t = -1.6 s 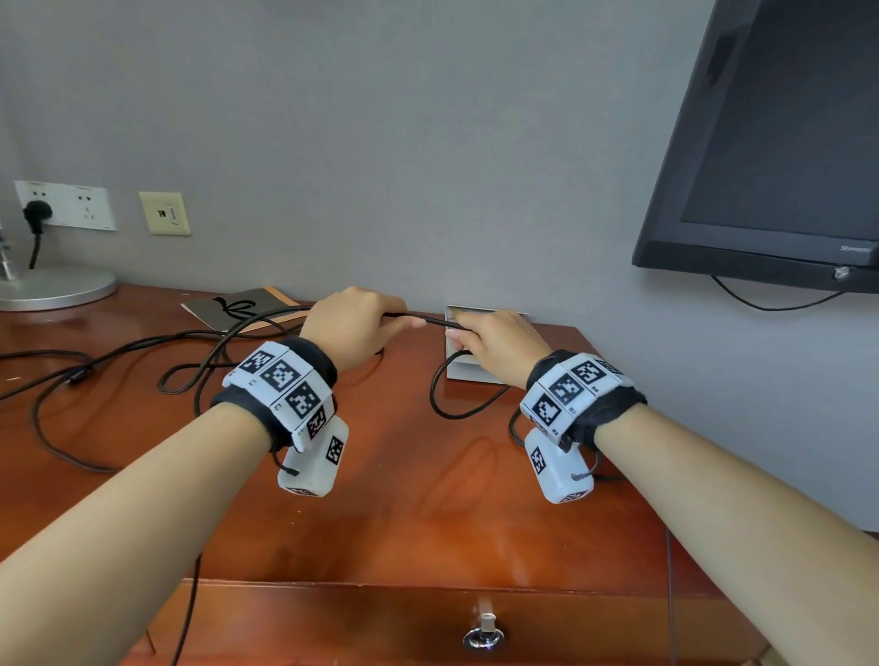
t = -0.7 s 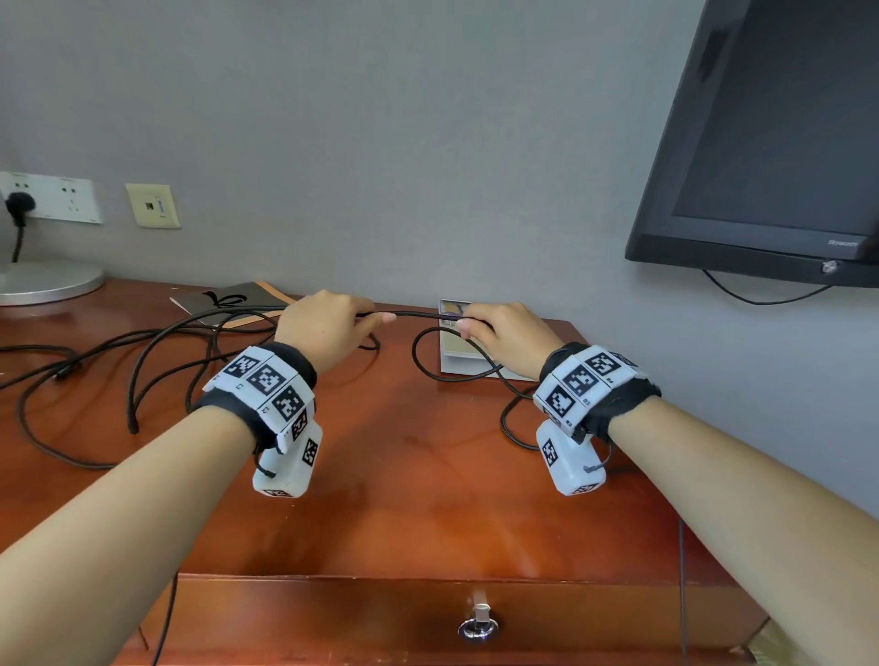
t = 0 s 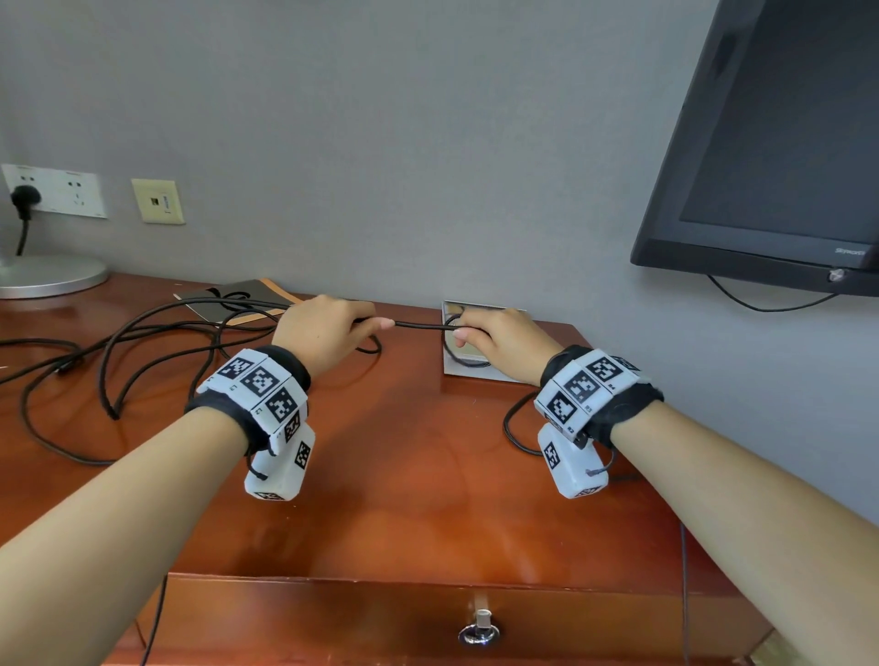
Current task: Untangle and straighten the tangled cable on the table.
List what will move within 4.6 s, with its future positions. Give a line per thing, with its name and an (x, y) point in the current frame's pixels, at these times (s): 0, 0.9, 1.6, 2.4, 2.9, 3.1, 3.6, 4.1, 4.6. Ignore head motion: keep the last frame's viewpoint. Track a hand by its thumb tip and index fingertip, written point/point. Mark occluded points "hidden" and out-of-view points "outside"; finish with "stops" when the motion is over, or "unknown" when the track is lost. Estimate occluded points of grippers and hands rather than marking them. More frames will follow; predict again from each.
long black cable: (416, 325) (403, 317) (424, 319) (387, 319) (429, 325) (424, 321) (419, 317) (400, 310) (418, 319)
left hand: (388, 316)/(361, 332) (367, 312)/(336, 333) (402, 304)/(381, 318) (348, 303)/(327, 318) (424, 322)/(412, 331) (413, 319)/(402, 331) (404, 310)/(399, 315) (369, 310)/(360, 315) (404, 314)/(396, 318)
right hand: (458, 327)/(460, 346) (455, 326)/(455, 340) (445, 340)/(439, 332) (450, 354)/(430, 330) (439, 331)/(428, 317) (441, 320)/(433, 295) (452, 319)/(445, 276) (526, 324)/(506, 328) (462, 333)/(459, 282)

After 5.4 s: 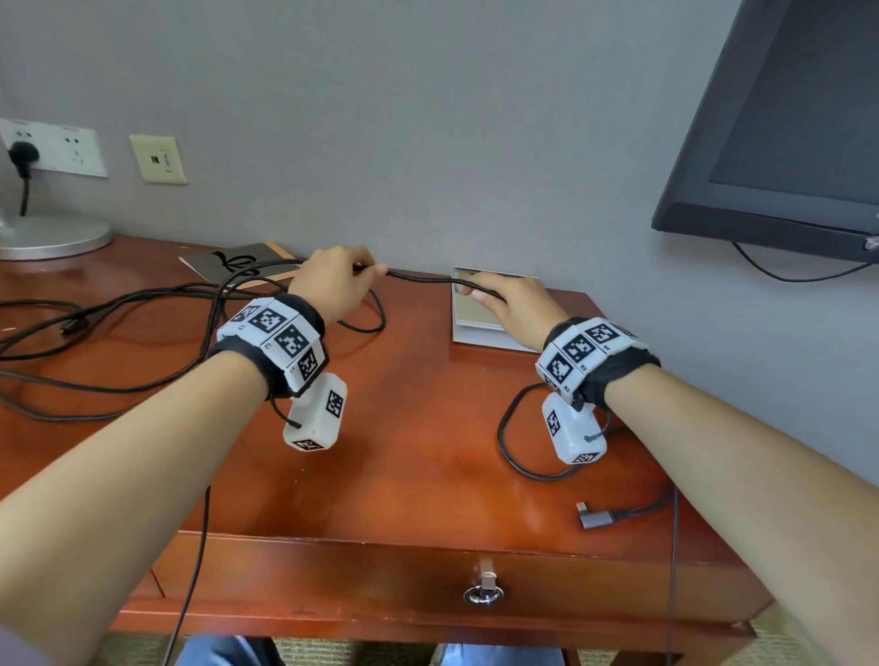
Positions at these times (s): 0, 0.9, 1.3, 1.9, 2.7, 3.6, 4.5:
long black cable: (415, 277) (422, 273) (437, 285) (445, 296) (421, 293) (443, 297) (421, 274)
left hand: (387, 262)/(377, 274) (448, 272)/(425, 289) (421, 271)/(397, 287) (432, 293)/(392, 301) (388, 271)/(371, 285) (426, 298)/(408, 295) (394, 282)/(388, 288)
right hand: (472, 288)/(461, 290) (457, 294)/(450, 296) (466, 291)/(476, 314) (468, 297)/(476, 315) (491, 304)/(507, 325) (478, 278)/(495, 304) (485, 274)/(490, 297)

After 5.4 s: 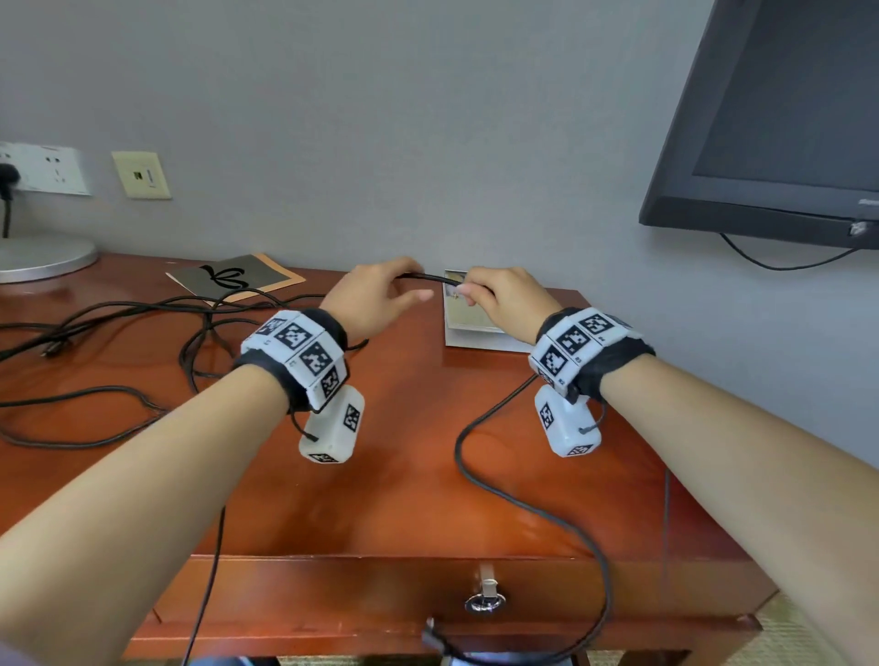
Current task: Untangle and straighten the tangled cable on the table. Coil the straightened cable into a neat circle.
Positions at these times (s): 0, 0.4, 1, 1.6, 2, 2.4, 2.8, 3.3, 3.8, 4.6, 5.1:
long black cable: (431, 277) (419, 275) (415, 273) (445, 287) (420, 279) (445, 269) (419, 249) (455, 291) (439, 272) (467, 257) (472, 266)
left hand: (432, 288)/(422, 280) (375, 258)/(367, 278) (368, 279)/(354, 298) (425, 281)/(417, 294) (372, 279)/(365, 289) (425, 266)/(417, 282) (384, 275)/(364, 274) (444, 285)/(445, 274) (394, 276)/(389, 285) (469, 221)/(479, 192) (463, 249)/(469, 223)
right hand: (462, 283)/(472, 305) (496, 277)/(502, 293) (497, 281)/(503, 300) (476, 285)/(482, 302) (487, 282)/(490, 298) (480, 280)/(485, 295) (496, 299)/(499, 313) (465, 300)/(473, 315) (510, 285)/(514, 299) (502, 215)/(498, 215) (465, 243)/(475, 229)

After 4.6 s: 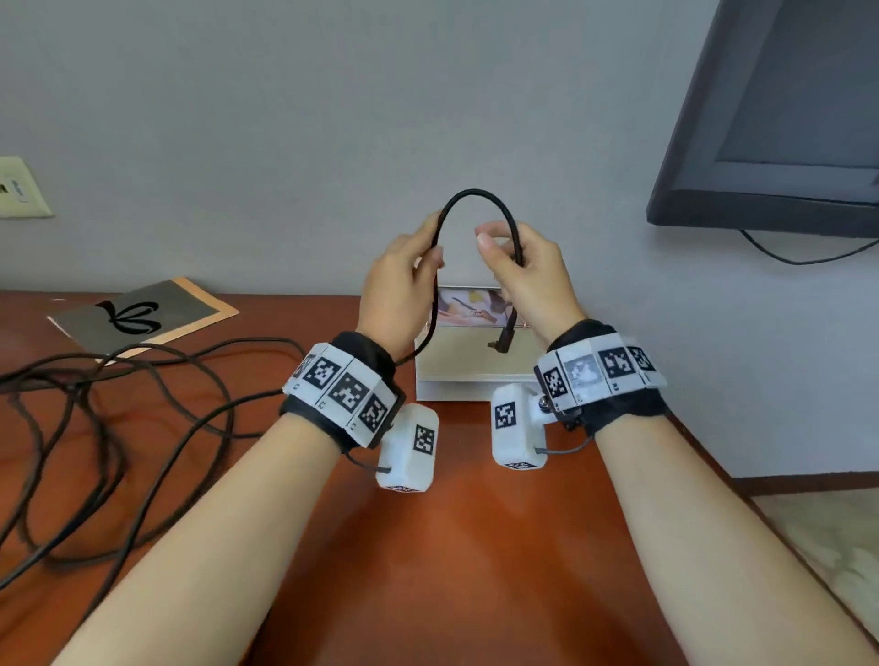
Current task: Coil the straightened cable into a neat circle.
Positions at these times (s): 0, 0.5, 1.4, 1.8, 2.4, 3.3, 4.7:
long black cable: (435, 295) (444, 303) (465, 286) (512, 306) (480, 274) (470, 285) (465, 284)
left hand: (435, 247)/(447, 205) (431, 280)/(436, 245) (437, 268)/(441, 238) (423, 348)/(423, 350) (423, 325)/(452, 309) (439, 299)/(433, 314) (423, 298)/(438, 272)
right hand: (480, 237)/(475, 235) (432, 275)/(445, 254) (454, 275)/(451, 309) (541, 237)/(525, 264) (467, 271)/(457, 300) (494, 257)/(478, 285) (432, 275)/(430, 290)

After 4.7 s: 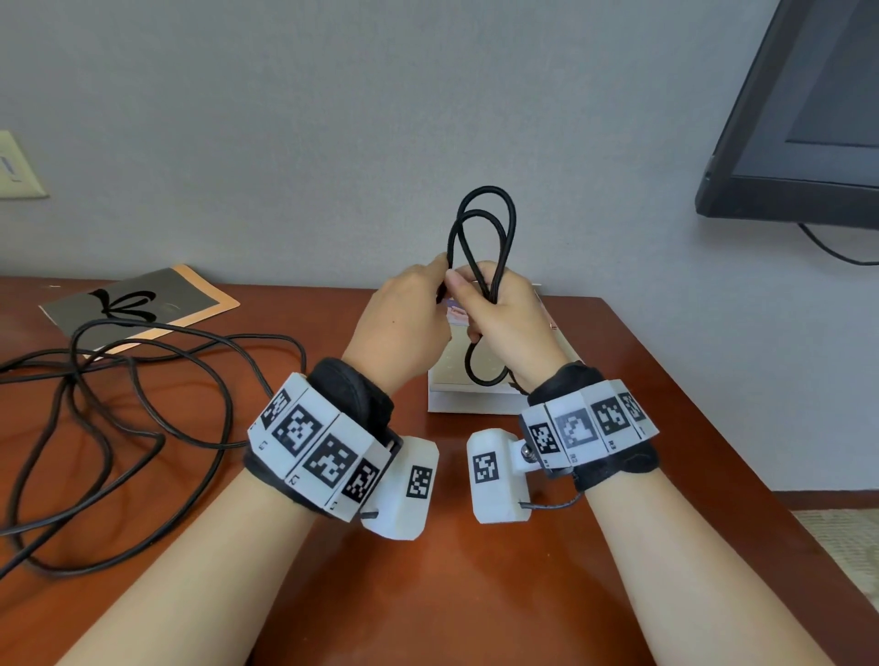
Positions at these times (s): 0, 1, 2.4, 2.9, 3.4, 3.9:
long black cable: (488, 282) (541, 280) (518, 277) (523, 282) (494, 279) (480, 279)
left hand: (438, 297)/(456, 266) (469, 324)/(451, 355) (469, 352)/(529, 235) (463, 309)/(452, 214) (358, 275)/(353, 233) (367, 237)/(372, 229)
right hand: (450, 271)/(446, 288) (545, 229)/(535, 259) (493, 259)/(476, 267) (516, 254)/(510, 267) (472, 265)/(455, 285) (456, 272)/(443, 297)

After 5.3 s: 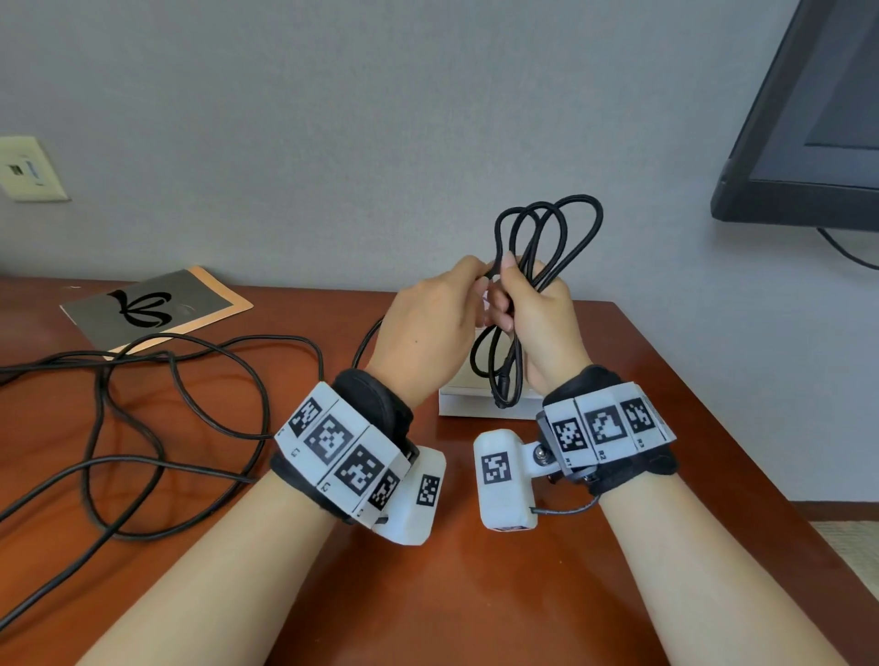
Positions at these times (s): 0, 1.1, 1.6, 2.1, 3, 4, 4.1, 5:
long black cable: (529, 282) (591, 282) (535, 289) (562, 279) (493, 301) (466, 341) (468, 348) (517, 309)
left hand: (479, 277)/(484, 285) (477, 322)/(446, 368) (488, 367)/(476, 313) (445, 285)/(438, 280) (479, 288)/(462, 295) (489, 292)/(458, 269) (495, 296)/(473, 275) (430, 277)/(442, 262)
right hand: (506, 256)/(502, 288) (593, 238)/(585, 263) (508, 261)/(508, 291) (543, 245)/(539, 275) (461, 278)/(442, 286) (447, 324)/(431, 337) (452, 328)/(436, 333) (487, 271)/(488, 297)

